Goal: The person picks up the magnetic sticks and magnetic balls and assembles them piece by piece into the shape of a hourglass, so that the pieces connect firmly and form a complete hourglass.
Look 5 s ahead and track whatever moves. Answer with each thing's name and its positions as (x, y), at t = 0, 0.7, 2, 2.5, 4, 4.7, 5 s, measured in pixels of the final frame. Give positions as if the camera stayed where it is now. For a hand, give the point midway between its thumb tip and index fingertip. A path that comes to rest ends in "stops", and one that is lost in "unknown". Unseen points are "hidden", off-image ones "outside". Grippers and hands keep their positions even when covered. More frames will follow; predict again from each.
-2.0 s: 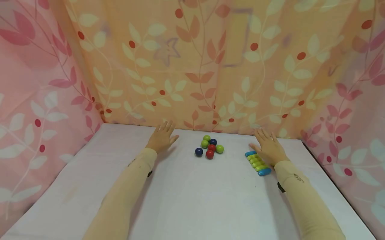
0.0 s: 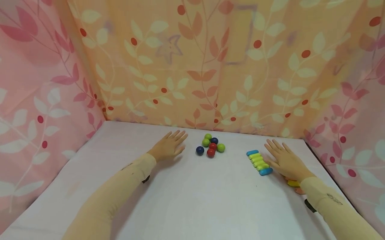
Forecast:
yellow curved magnetic stick: hidden (279, 164) (279, 164) (279, 164) (276, 158) (254, 160) (241, 161)
left hand: (185, 142) (190, 148) (193, 146) (196, 147) (200, 149) (198, 151) (197, 151)
right hand: (265, 154) (271, 157) (284, 159) (282, 159) (274, 159) (252, 160) (238, 162)

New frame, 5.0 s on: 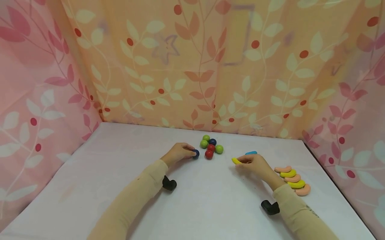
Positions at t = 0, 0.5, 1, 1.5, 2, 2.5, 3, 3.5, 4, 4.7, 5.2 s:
dark blue magnetic ball: (196, 154) (195, 157) (194, 159) (197, 162) (200, 164) (202, 165) (203, 166) (202, 166) (203, 165) (209, 159) (212, 156)
yellow curved magnetic stick: (239, 163) (227, 166) (221, 169) (215, 173) (215, 174) (214, 175) (214, 176) (213, 176) (211, 178) (212, 173) (212, 170)
left hand: (195, 153) (194, 156) (193, 158) (196, 163) (199, 164) (200, 165) (202, 166) (201, 165) (201, 165) (203, 170) (206, 174)
right hand: (236, 164) (224, 165) (218, 163) (214, 168) (213, 169) (212, 170) (212, 171) (211, 171) (210, 173) (214, 169) (215, 167)

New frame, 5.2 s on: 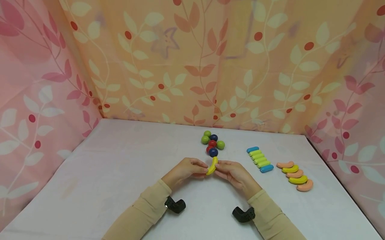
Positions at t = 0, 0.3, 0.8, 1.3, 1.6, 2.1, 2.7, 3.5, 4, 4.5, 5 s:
dark blue magnetic ball: (214, 153) (213, 153) (218, 161) (215, 165) (214, 166) (213, 166) (208, 166) (201, 166) (200, 166) stops
yellow curved magnetic stick: (213, 167) (212, 167) (211, 172) (203, 166) (202, 162) (201, 160) (199, 155) (196, 154) stops
left hand: (207, 171) (208, 171) (204, 173) (196, 158) (196, 156) (200, 159) (199, 158) (195, 156) stops
right hand: (216, 164) (215, 164) (220, 159) (217, 163) (215, 164) (216, 165) (216, 161) (211, 150) (208, 148) (208, 150) (211, 151)

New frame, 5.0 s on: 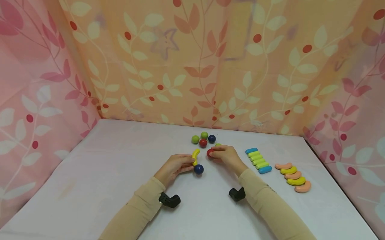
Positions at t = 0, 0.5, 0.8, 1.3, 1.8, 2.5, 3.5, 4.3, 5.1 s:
dark blue magnetic ball: (199, 169) (200, 174) (200, 175) (201, 178) (198, 182) stops
yellow curved magnetic stick: (195, 157) (198, 161) (198, 161) (200, 164) (196, 169) stops
red magnetic ball: (211, 153) (213, 154) (213, 154) (210, 156) (206, 160) stops
left hand: (194, 159) (196, 163) stops
right hand: (210, 152) (212, 152) (212, 152) (209, 154) (206, 159) (237, 154) (276, 156) (290, 162) (288, 163)

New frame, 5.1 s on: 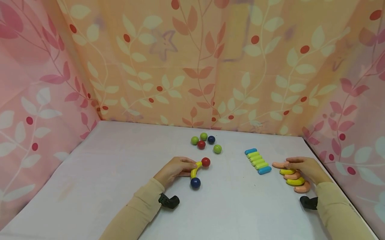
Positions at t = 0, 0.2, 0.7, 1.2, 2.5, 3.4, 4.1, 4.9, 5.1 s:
dark blue magnetic ball: (196, 183) (195, 183) (195, 183) (195, 183) (195, 183) (196, 184) (195, 185) (196, 189) (200, 191)
yellow curved magnetic stick: (194, 170) (194, 170) (194, 170) (194, 170) (194, 170) (194, 170) (191, 174) (189, 179) (191, 182)
red magnetic ball: (206, 162) (206, 162) (206, 162) (205, 162) (205, 162) (205, 161) (200, 162) (195, 166) (195, 168)
peach curved magnetic stick: (281, 165) (281, 164) (279, 163) (276, 155) (231, 164) (218, 165) (212, 162) (207, 162) (207, 162)
right hand: (287, 163) (284, 163) (280, 163) (277, 154) (231, 162) (219, 162) (212, 161) (209, 164) (210, 164)

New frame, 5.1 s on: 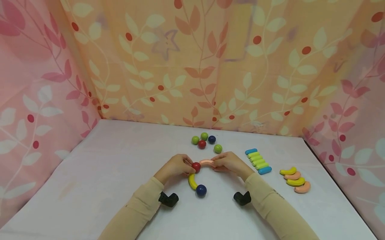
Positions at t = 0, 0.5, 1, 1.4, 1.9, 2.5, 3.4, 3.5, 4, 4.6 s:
dark blue magnetic ball: (201, 191) (202, 190) (202, 190) (205, 193) (206, 192) (207, 191) (211, 187) (214, 186) stops
yellow curved magnetic stick: (192, 181) (192, 182) (191, 181) (192, 187) (191, 187) (193, 187) (197, 186) (199, 186) (199, 186) (202, 188)
red magnetic ball: (196, 167) (195, 168) (194, 167) (191, 172) (189, 173) (189, 173) (190, 173) (191, 173) (192, 173) (193, 176)
peach curved magnetic stick: (208, 162) (207, 162) (205, 161) (201, 163) (198, 163) stops
green magnetic ball: (218, 149) (218, 149) (218, 149) (218, 149) (218, 149) (218, 149) (217, 155) (216, 157) (210, 159) (208, 160)
right hand: (210, 164) (210, 163) (208, 162) (205, 161) (221, 149) (220, 145) (217, 154) (215, 155) (210, 157) (208, 158)

